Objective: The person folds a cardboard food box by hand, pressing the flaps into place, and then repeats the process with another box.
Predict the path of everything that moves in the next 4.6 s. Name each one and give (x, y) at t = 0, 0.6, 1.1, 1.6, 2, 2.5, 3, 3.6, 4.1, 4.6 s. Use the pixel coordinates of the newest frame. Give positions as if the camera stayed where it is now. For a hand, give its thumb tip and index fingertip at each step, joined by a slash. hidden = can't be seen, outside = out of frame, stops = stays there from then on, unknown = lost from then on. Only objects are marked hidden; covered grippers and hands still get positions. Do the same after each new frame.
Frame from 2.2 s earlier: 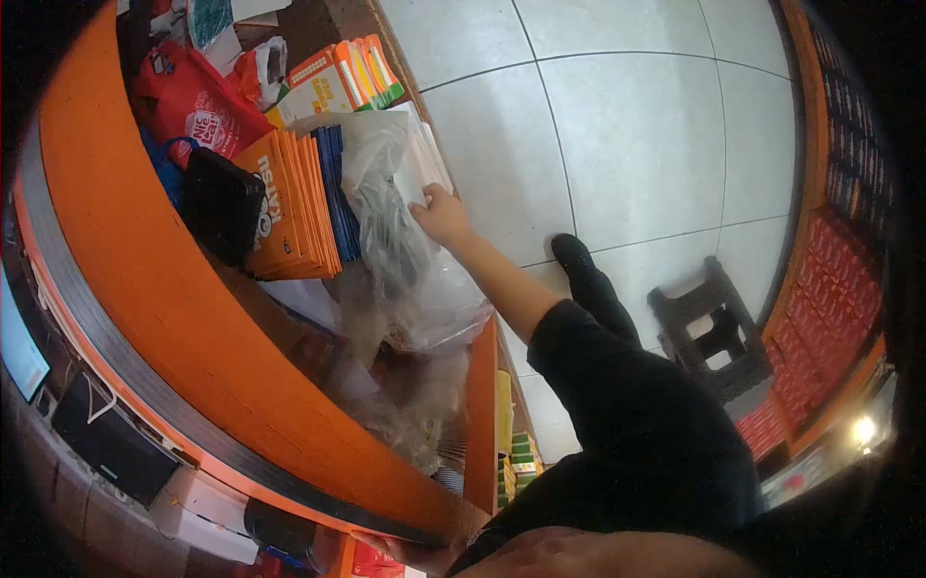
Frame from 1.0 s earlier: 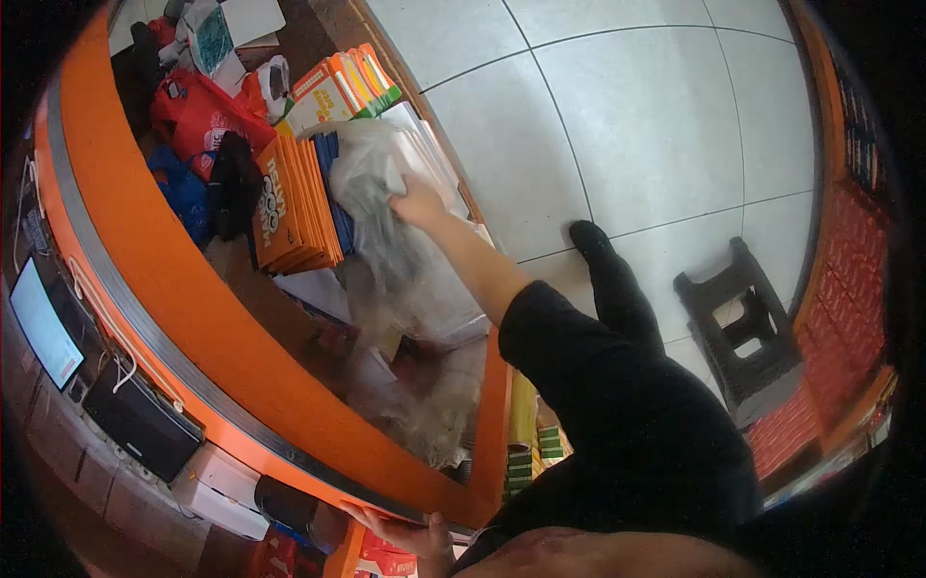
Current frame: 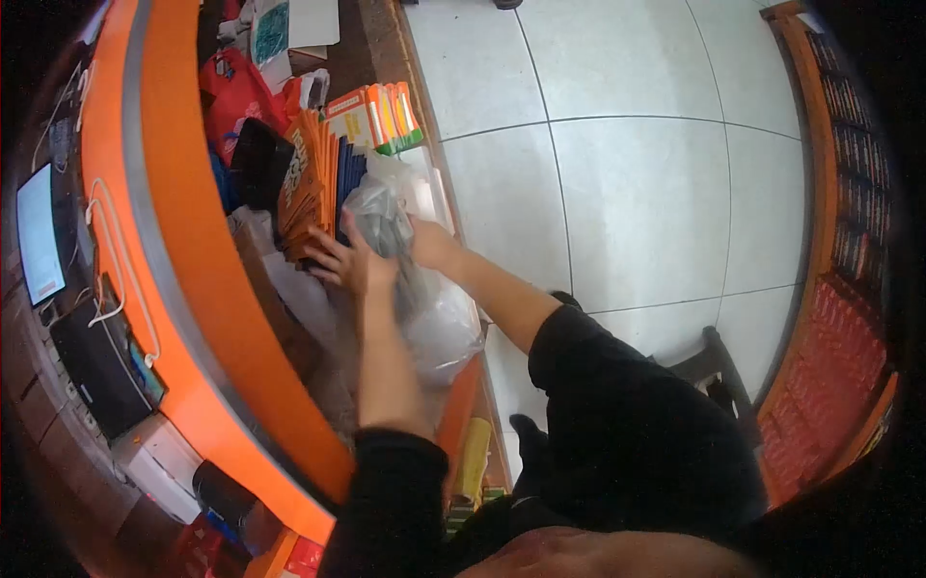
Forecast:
stack of flat cardboard box blanks: (425, 202) (518, 292) (569, 566) outside outside outside outside outside outside outside
left hand: (385, 248)/(336, 208) (377, 246)/(346, 206) outside outside outside outside outside outside outside outside
right hand: (412, 239)/(405, 210) (595, 305)/(586, 292) (731, 557)/(751, 514) outside outside outside outside outside outside outside

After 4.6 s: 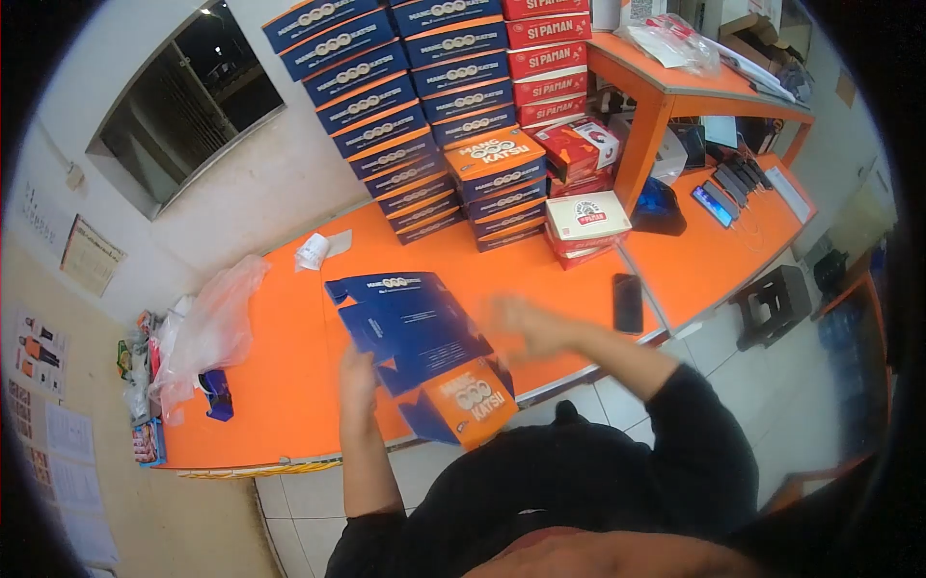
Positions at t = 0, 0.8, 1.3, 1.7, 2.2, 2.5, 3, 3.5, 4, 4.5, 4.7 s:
stack of flat cardboard box blanks: (422, 347) (467, 312) (492, 301) (506, 289) (515, 287) (516, 286) (517, 284) (516, 285) (522, 283) (518, 265) (486, 295)
left hand: (369, 352)/(375, 332) (421, 312)/(423, 295) (455, 279)/(450, 273) (480, 251)/(477, 256) (489, 248)/(487, 253) (483, 249)/(480, 245) (485, 247)/(489, 252) (484, 250)/(487, 252) (494, 247)/(491, 248) (449, 248)/(400, 219) (428, 327)/(411, 311)
right hand: (504, 363)/(475, 333) (471, 62)/(481, 32) (467, 262)/(461, 247) (482, 243)/(479, 235) (492, 242)/(490, 229) (495, 238)/(493, 231) (497, 236)/(493, 234) (499, 237)/(491, 230) (501, 235)/(494, 229) (516, 228)/(496, 226) (529, 240)/(503, 228)

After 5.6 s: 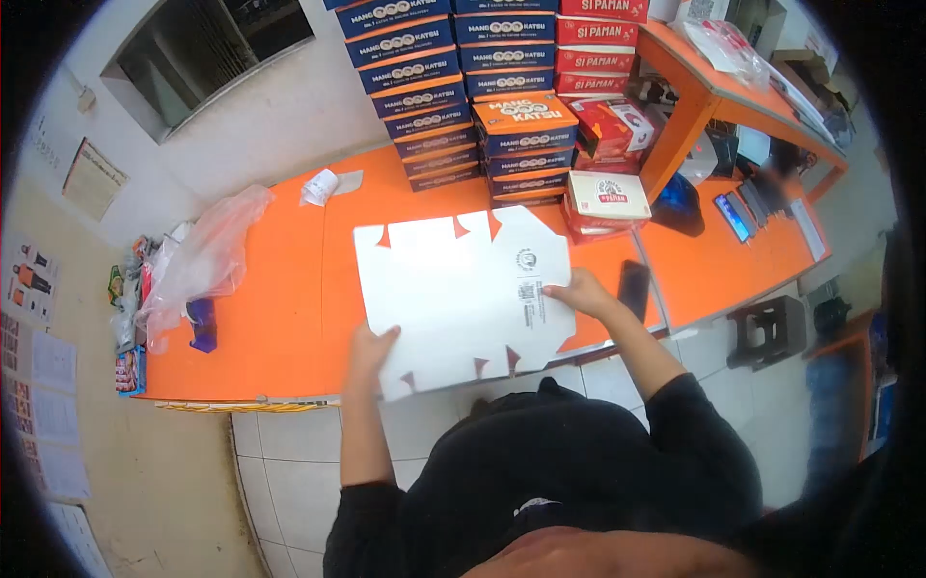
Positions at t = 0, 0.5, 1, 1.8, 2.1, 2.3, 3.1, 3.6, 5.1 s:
stack of flat cardboard box blanks: (463, 301) (469, 322) (418, 302) (424, 331) (476, 354) (467, 355) (456, 294) (460, 321) (477, 325)
left hand: (396, 324)/(389, 317) (413, 323)/(391, 299) (352, 303)/(372, 263) (456, 329)/(468, 318) (361, 343)/(364, 345) (439, 289)/(435, 279) (381, 278)/(374, 274) (389, 290)/(391, 282) (404, 320)/(397, 315)
right hand: (546, 293)/(545, 283) (509, 329)/(504, 317) (463, 331)/(445, 310) (450, 261)/(449, 256) (477, 290)/(473, 289) (464, 297)/(459, 295) (530, 233)/(537, 237) (530, 273)/(530, 280) (542, 319)/(538, 314)

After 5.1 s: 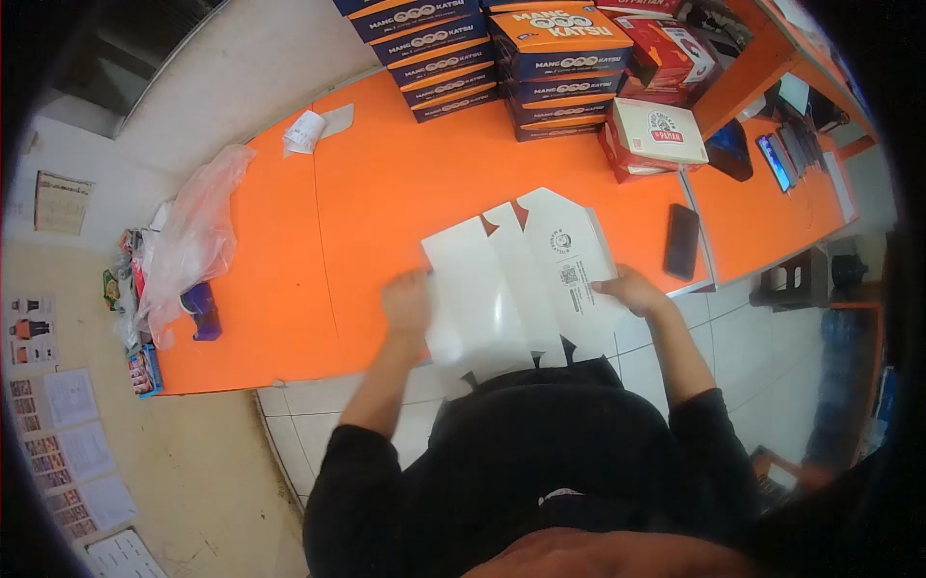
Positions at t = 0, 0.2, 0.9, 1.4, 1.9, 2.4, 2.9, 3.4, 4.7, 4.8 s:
stack of flat cardboard box blanks: (514, 289) (512, 289) (529, 303) (524, 310) (516, 312) (505, 304) (508, 302) (502, 289) (496, 291) (485, 289)
left hand: (425, 284)/(416, 279) (442, 305)/(428, 282) (482, 278)/(483, 274) (479, 287)/(480, 273) (472, 291)/(474, 282) (456, 291)/(457, 284) (482, 296)/(474, 266) (534, 328)/(527, 322) (430, 357)/(425, 353) (432, 342)/(434, 348)
right hand: (593, 286)/(585, 275) (592, 281)/(585, 269) (532, 229)/(520, 198) (546, 244)/(532, 220) (558, 289)/(563, 246) (591, 323)/(584, 315) (569, 319)/(567, 307) (572, 324)/(563, 312) (573, 326)/(558, 308) (569, 312)/(563, 295)

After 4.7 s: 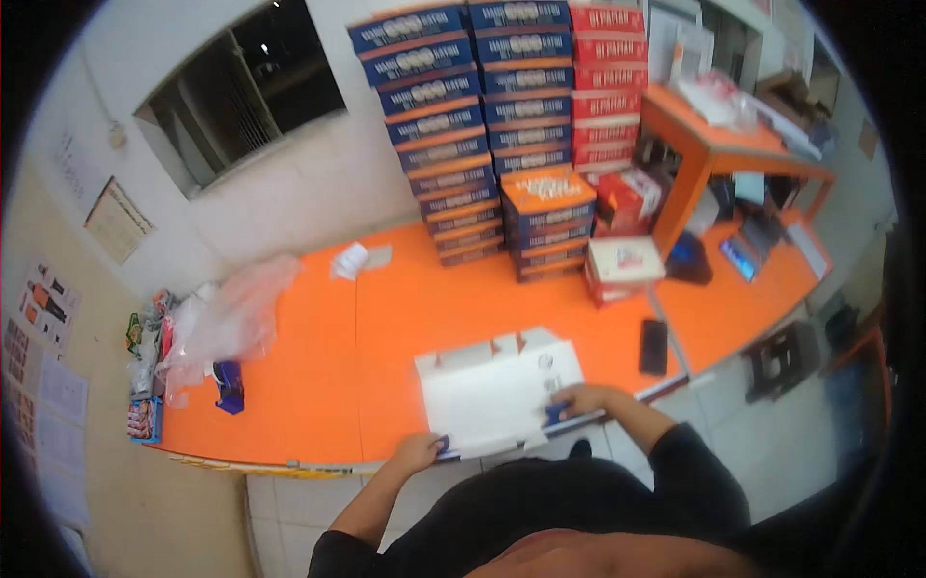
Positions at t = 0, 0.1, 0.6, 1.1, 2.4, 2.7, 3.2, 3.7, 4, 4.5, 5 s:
stack of flat cardboard box blanks: (499, 394) (490, 395) (470, 378) (493, 381) (739, 396) stops
blue and orange Mang Katsu box: hidden hidden hidden hidden (582, 350) (706, 286) (727, 322) (707, 387) (716, 382) (683, 338) (778, 305)
left hand: (442, 445)/(438, 444) (444, 437)/(445, 445) (541, 415)/(514, 395) (526, 408)/(528, 411) (633, 337)/(616, 312) (735, 311)/(720, 289) (742, 329)/(742, 306) (716, 358)/(704, 340) (745, 362)/(738, 342) (696, 404)/(714, 357) (758, 337)/(750, 305)
right hand: (563, 420)/(550, 409) (559, 409)/(553, 397) (548, 418)/(545, 402) (543, 427)/(536, 417) (663, 357)/(668, 335) (741, 325)/(748, 311) (754, 335)/(760, 323) (737, 355)/(741, 347) (728, 357)/(727, 350) (788, 276)/(763, 263) (783, 379)/(786, 376)

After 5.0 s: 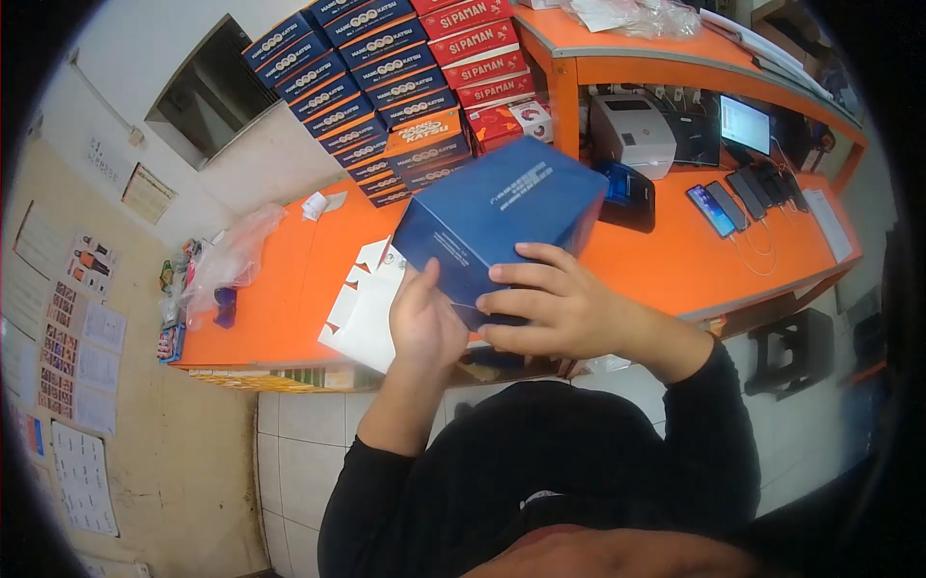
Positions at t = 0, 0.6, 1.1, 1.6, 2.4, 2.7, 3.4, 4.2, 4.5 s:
blue and orange Mang Katsu box: (499, 224) (471, 307) (461, 303) (416, 311) (343, 313) (380, 288) (398, 265) (431, 304) (431, 301)
left hand: (430, 262)/(449, 224) (467, 283)/(457, 259) (483, 284)/(481, 265) (466, 300)/(456, 289) (367, 344)/(373, 336) (412, 326)/(416, 319) (400, 317)/(411, 306) (419, 340)/(418, 296) (425, 335)/(425, 289)
right hand: (512, 339)/(496, 332) (511, 293)/(509, 279) (498, 289)/(489, 260) (464, 295)/(464, 290) (371, 249)/(370, 231) (388, 249)/(389, 233) (422, 229)/(421, 207) (448, 335)/(433, 305) (453, 331)/(436, 300)

